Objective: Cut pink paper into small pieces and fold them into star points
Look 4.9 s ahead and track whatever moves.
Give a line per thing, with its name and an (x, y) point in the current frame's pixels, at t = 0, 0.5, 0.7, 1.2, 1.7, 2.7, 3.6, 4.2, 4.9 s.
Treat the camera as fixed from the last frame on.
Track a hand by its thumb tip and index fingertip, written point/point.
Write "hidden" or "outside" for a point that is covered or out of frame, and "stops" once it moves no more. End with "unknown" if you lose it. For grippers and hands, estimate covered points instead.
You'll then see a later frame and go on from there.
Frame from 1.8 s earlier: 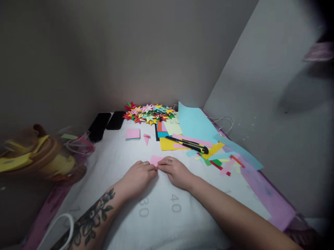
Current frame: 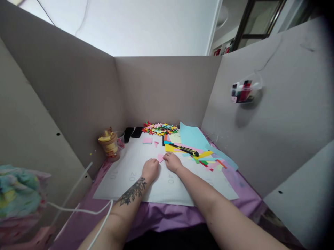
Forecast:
small pink folding paper: (160, 158) (160, 157) (160, 156) (162, 157) (162, 156) (159, 156) stops
left hand: (156, 166)/(158, 166) (156, 165)/(160, 165) (155, 160)/(159, 158) (158, 157)/(161, 156) (157, 160)/(160, 155) (156, 159)/(161, 153) (156, 156)/(160, 155) (154, 155)/(159, 153) (155, 155)/(157, 151)
right hand: (166, 160)/(163, 159) (167, 160)/(163, 159) (166, 160)/(163, 159) (166, 167)/(162, 160) (165, 168)/(161, 160) (165, 162)/(160, 156) (163, 164)/(158, 157) (157, 162)/(156, 161) (162, 161)/(158, 160)

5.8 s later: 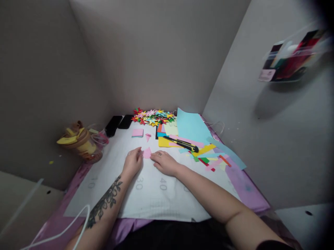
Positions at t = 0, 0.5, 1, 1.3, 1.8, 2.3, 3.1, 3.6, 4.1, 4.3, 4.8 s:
small pink folding paper: (147, 153) (147, 154) (147, 155) (147, 156) (149, 161) stops
left hand: (140, 155)/(142, 148) (143, 157)/(143, 147) (143, 158)/(147, 156) (145, 159)/(147, 157) (148, 167)/(150, 165) (144, 165)/(146, 167) (146, 161)/(145, 163) stops
right hand: (155, 164)/(150, 159) (155, 165)/(150, 160) (155, 164)/(150, 157) (156, 164)/(149, 159) (156, 169)/(149, 164) (155, 170)/(148, 168) (157, 171)/(149, 169) (157, 169)/(147, 168) (156, 170)/(149, 170) (157, 170)/(149, 170) (155, 172)/(147, 169)

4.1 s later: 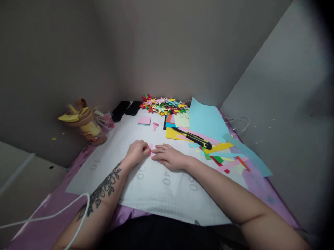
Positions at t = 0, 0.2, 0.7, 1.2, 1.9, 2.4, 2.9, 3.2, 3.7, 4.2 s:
small pink folding paper: (151, 150) (152, 150) (151, 150) (148, 149) (148, 150) (149, 150) (150, 151) (151, 144) (161, 135) (158, 142)
left hand: (149, 149)/(148, 152) (149, 149)/(148, 152) (148, 149)/(148, 151) (144, 146)/(142, 146) (143, 145)/(141, 146) (149, 150)/(146, 144) (148, 152)/(147, 150) (148, 147)/(149, 148) (164, 140)/(158, 129) (160, 142)/(159, 143)
right hand: (160, 161)/(152, 160) (161, 162)/(153, 161) (159, 163)/(150, 159) (151, 164)/(145, 155) (156, 164)/(149, 162) (157, 166)/(150, 165) (158, 167)/(152, 165) (161, 151)/(157, 148) (167, 140)/(167, 145) (167, 142)/(164, 142)

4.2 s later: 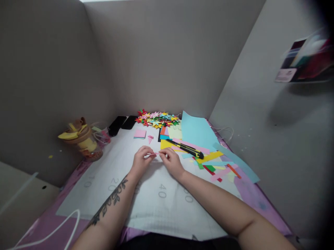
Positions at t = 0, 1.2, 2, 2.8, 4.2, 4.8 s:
small pink folding paper: (153, 155) (157, 156) (156, 155) (156, 155) (157, 159) (155, 164)

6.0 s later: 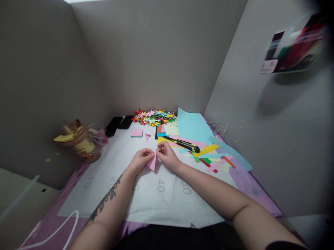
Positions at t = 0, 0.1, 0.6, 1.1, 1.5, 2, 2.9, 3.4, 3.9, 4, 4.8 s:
small pink folding paper: (152, 162) (152, 162) (152, 162) (152, 161) (152, 160) (152, 154) (151, 150) stops
left hand: (156, 155)/(153, 155) (155, 154)/(153, 154) (155, 154)/(152, 154) (155, 152)/(152, 153) (156, 152)/(153, 152) (156, 153)/(152, 152) (154, 152)/(150, 148) (153, 152)/(147, 145) (152, 152)/(147, 146) (152, 152)/(146, 146) (154, 153)/(149, 147)
right hand: (157, 153)/(158, 147) (156, 153)/(158, 147) (155, 154)/(157, 148) (156, 154)/(159, 147) (155, 156)/(159, 148) (158, 151)/(158, 149) (158, 152)/(159, 153) (159, 152)/(158, 153) (158, 152)/(158, 155) (158, 152)/(158, 155) (154, 155)/(156, 151)

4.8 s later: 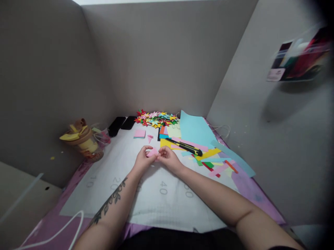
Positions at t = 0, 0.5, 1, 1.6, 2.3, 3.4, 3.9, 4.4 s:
small pink folding paper: (153, 153) (162, 151) (164, 152) (163, 149) (162, 150) (159, 145) (166, 143) (156, 151)
left hand: (158, 154)/(152, 148) (158, 154)/(157, 154) (160, 156)/(158, 156) (159, 155)/(159, 154) (158, 154)/(154, 154) (157, 152)/(151, 153) (160, 156)/(155, 155) (157, 155)/(151, 147)
right hand: (157, 157)/(160, 152) (160, 155)/(161, 152) (160, 156)/(160, 154) (160, 154)/(162, 151) (158, 154)/(159, 153) (158, 150)/(160, 149) (161, 147)/(163, 149) (158, 153)/(159, 156)

